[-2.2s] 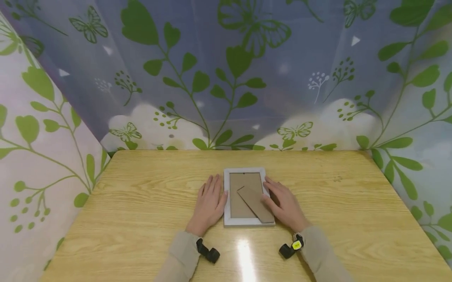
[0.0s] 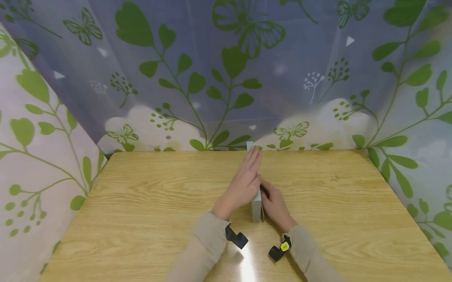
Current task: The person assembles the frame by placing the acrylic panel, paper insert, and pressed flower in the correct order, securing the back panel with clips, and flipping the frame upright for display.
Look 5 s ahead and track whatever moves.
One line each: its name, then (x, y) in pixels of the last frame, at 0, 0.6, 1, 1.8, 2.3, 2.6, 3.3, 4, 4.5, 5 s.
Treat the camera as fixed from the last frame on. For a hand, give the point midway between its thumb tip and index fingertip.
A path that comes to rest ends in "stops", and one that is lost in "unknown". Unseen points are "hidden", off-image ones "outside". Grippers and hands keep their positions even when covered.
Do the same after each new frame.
left hand: (258, 160) (254, 159) (245, 172) (248, 192) (239, 186) (233, 184) (228, 183) stops
right hand: (257, 179) (256, 157) (255, 160) (260, 160) (268, 161) (266, 168) (267, 173) (268, 175) (266, 179) (267, 182)

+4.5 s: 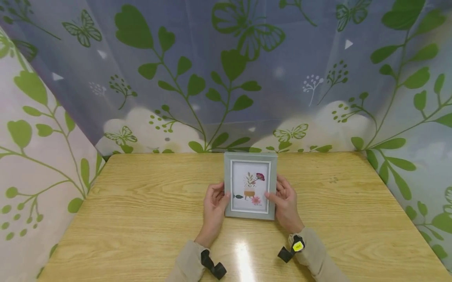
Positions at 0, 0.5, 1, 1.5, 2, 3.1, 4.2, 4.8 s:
gray-green picture frame: (250, 186) (251, 187) (250, 188) (250, 189) (250, 190) (250, 191) (250, 190) (239, 188)
left hand: (228, 186) (229, 187) (230, 186) (230, 188) (230, 189) (230, 190) (230, 189) (228, 177)
right hand: (266, 181) (266, 184) (265, 183) (265, 183) (264, 184) (260, 186) (257, 187) (245, 198)

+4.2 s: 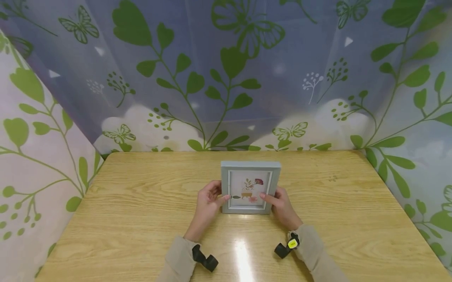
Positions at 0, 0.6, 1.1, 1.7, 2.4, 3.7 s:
gray-green picture frame: (249, 189) (238, 187) (235, 183) (237, 184) (240, 179) (242, 166)
left hand: (229, 188) (227, 176) (235, 170) (235, 170) (229, 169) (221, 173)
right hand: (256, 185) (244, 196) (236, 203) (236, 205) (250, 199) (262, 171)

